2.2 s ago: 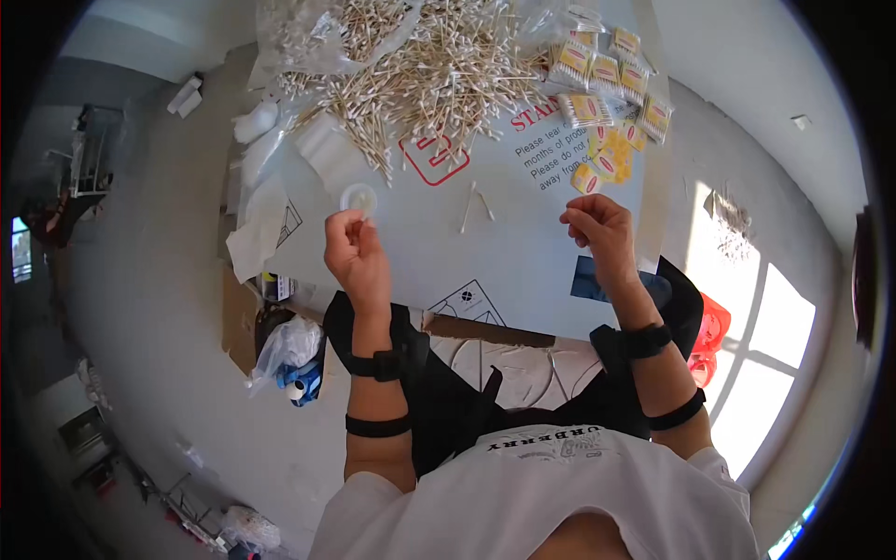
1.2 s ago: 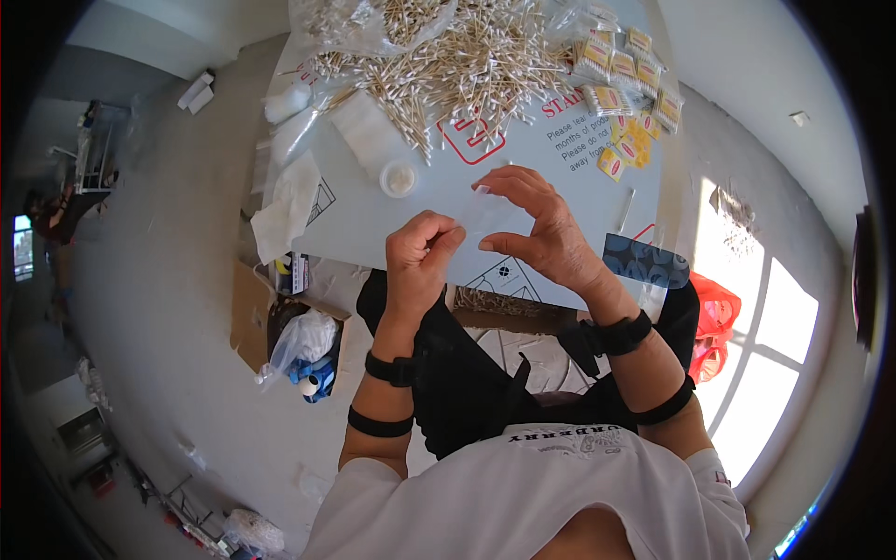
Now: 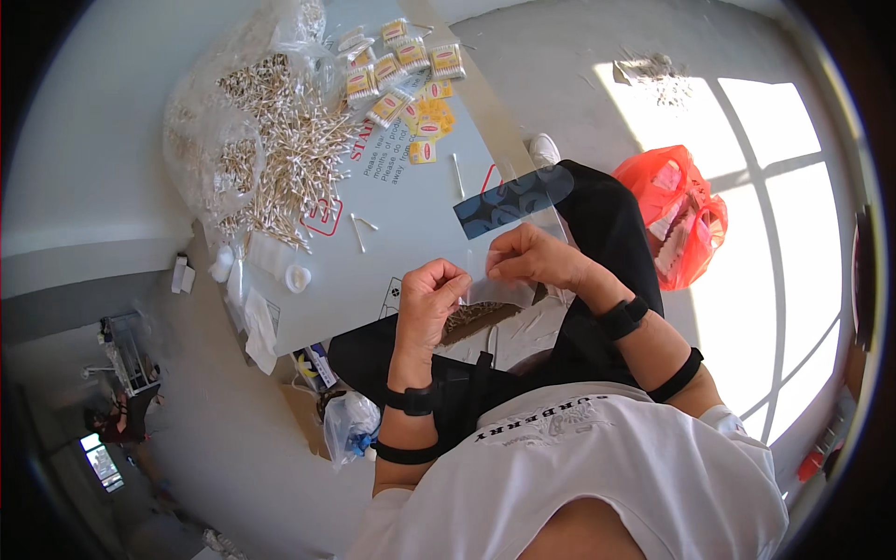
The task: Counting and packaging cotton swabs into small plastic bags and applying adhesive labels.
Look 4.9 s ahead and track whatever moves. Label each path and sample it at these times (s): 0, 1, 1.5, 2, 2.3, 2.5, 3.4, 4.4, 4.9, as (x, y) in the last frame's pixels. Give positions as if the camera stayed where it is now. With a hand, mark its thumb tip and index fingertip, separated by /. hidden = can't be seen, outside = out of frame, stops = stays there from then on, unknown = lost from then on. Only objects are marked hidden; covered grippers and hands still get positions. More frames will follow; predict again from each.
small clear plastic bag: (476, 267) (562, 216) (570, 182) (564, 180) (577, 167) (578, 171) (574, 177) (552, 186) (552, 186)
single wooden cotton swab: (458, 176) (458, 176) (458, 176) (458, 176) (458, 176) (458, 176) (458, 176) (458, 176) (446, 211)
left hand: (468, 275)/(463, 284) (538, 217)/(540, 214) (555, 164)/(559, 157) (547, 166)/(550, 160) (561, 155)/(564, 149) (562, 158)/(566, 153) (550, 164)/(553, 158) (457, 189)/(453, 188) (444, 222)/(443, 218)
right hand: (491, 269)/(490, 269) (544, 241)/(556, 240) (567, 179)/(559, 184) (563, 180)/(557, 186) (573, 173)/(567, 180) (571, 177)/(566, 184) (567, 182)/(563, 188) (549, 227)/(558, 229) (493, 222)/(501, 221)

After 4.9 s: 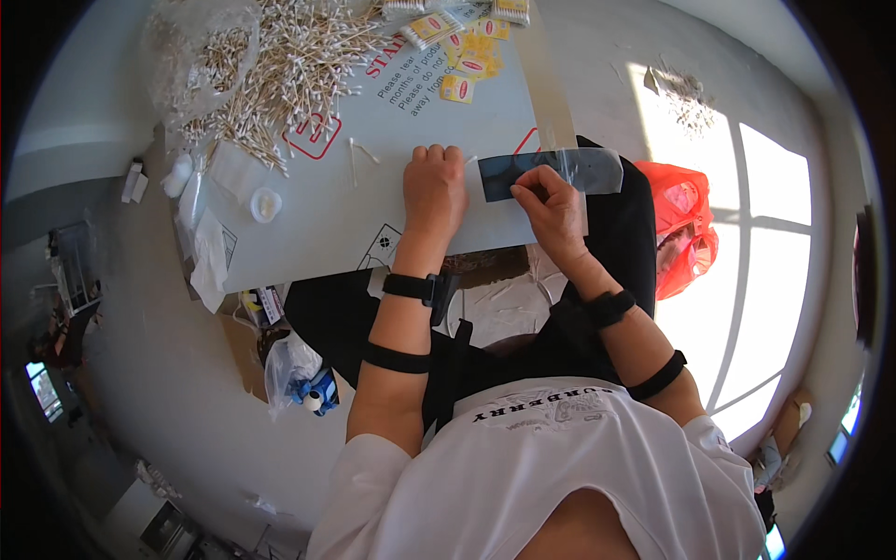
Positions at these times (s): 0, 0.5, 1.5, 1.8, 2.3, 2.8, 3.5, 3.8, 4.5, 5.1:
left hand: (452, 173)/(453, 168) (358, 189)/(347, 186) (416, 266)/(414, 258) (326, 147)/(317, 118) (325, 132)/(316, 104) (323, 126)/(315, 106) (333, 117)/(322, 102) (405, 142)/(395, 140) (388, 154)/(377, 144) (386, 154)/(378, 137)
right hand: (513, 188)/(521, 189) (371, 151)/(380, 140) (441, 244)/(434, 225) (420, 217)/(422, 209) (341, 114)/(346, 106) (380, 145)/(391, 137) (412, 163)/(419, 169) (409, 160)/(416, 166) (466, 270)/(477, 257) (449, 195)/(450, 182)

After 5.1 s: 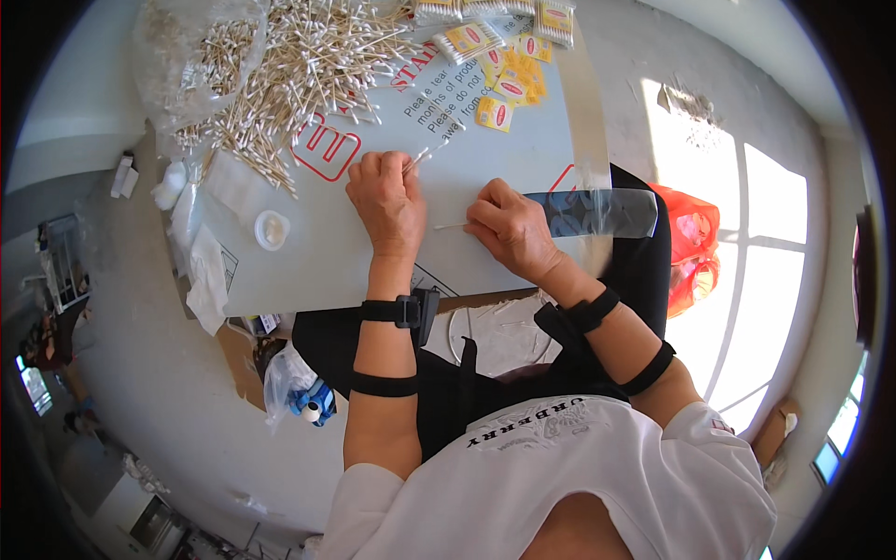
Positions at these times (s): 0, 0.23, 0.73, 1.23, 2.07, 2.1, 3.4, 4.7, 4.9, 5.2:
small bunch of cotton swabs: (417, 161) (418, 185) (442, 197) (450, 210) (456, 218) (456, 218) (463, 231) stops
left hand: (408, 174)/(402, 156) (407, 206)/(385, 169) (448, 222)/(410, 169) (433, 227)/(416, 182) (439, 226)/(439, 217) (441, 227)/(443, 219) (342, 150)/(331, 120) (402, 172)/(392, 142) stops
right hand: (476, 226)/(479, 214) (480, 197)/(482, 172) (475, 208)/(474, 199) (480, 208)/(484, 186) (449, 178)/(451, 172) (450, 178)/(452, 172) (404, 133)/(413, 124) (448, 139)/(452, 130) (452, 163)/(455, 152) (469, 187)/(472, 179)

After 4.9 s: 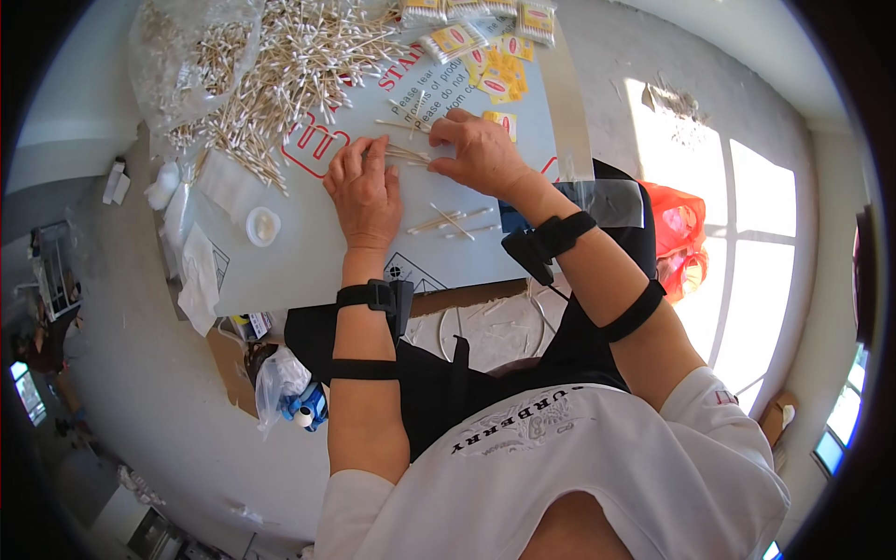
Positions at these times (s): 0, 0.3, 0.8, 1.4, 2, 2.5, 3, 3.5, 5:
left hand: (393, 170)/(386, 138) (393, 170)/(382, 139) (387, 160)/(367, 133) (391, 159)/(368, 132) (391, 159)/(368, 132) (391, 160)/(369, 131) (385, 160)/(368, 132) (384, 163)/(381, 150) (405, 165)/(399, 147)
right hand: (439, 158)/(442, 148) (456, 182)/(458, 174) (472, 243)/(464, 211) (468, 230)/(458, 206) (466, 234)/(464, 209) (476, 236)/(481, 225) (460, 233)/(458, 207) (429, 165)/(430, 148) (420, 124)/(415, 117)

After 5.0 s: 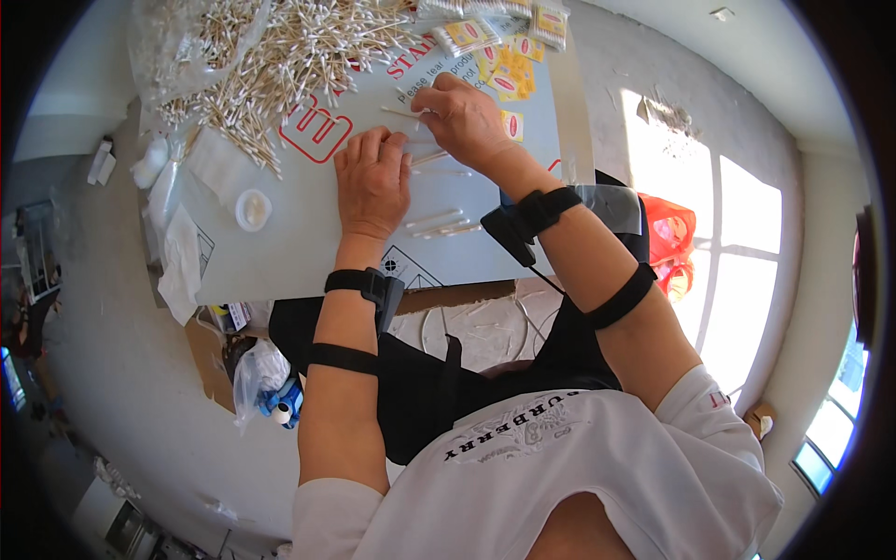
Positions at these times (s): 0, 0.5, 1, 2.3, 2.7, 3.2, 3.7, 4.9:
small bunch of cotton swabs: (444, 225) (444, 225) (444, 225) (444, 225) (444, 225) (444, 225) (459, 203) (484, 204)
left hand: (405, 156)/(401, 138) (412, 165)/(407, 156) (409, 160)/(407, 159) (417, 168)/(406, 162) (415, 168)/(405, 156) (437, 190)/(436, 147) (455, 230)/(447, 186) (492, 231)/(462, 178)
right hand: (424, 116)/(420, 108) (422, 107)/(424, 102) (435, 99)/(436, 94) (387, 67)/(391, 63) (421, 75)/(423, 72) (466, 162)/(467, 147) (469, 223)/(477, 209) (524, 189)/(512, 169)

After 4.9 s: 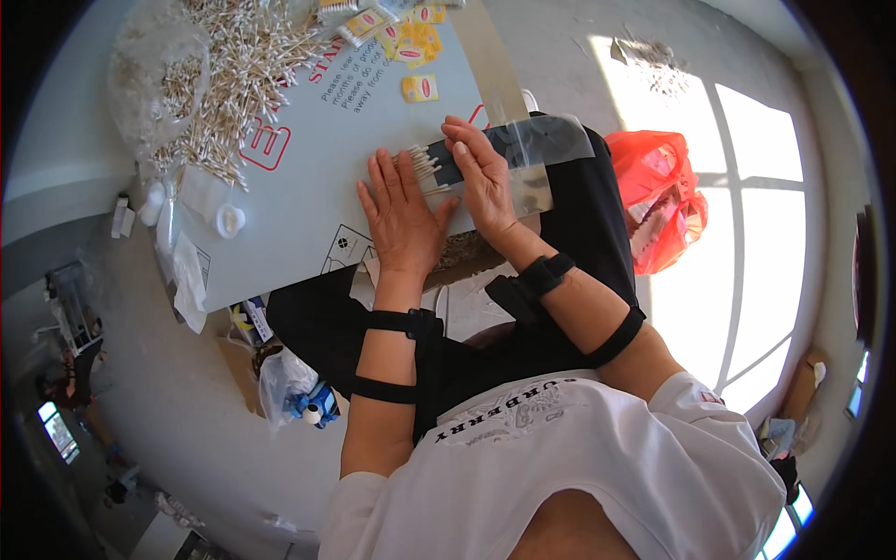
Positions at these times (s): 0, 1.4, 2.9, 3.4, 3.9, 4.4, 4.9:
small bunch of cotton swabs: (426, 169) (429, 164) (436, 172) (463, 154) (462, 156) (452, 161) (462, 160)
left hand: (446, 194)/(397, 151) (441, 192)/(405, 149) (420, 165)/(414, 142) (453, 144)/(447, 124) (469, 172)/(439, 128) (420, 152)/(394, 122) (459, 188)/(441, 138)
right hand: (454, 144)/(441, 129) (441, 168)/(424, 131) (451, 158)/(447, 129) (483, 130)/(475, 107) (474, 130)/(463, 109) (483, 126)/(473, 103) (482, 185)/(462, 137)

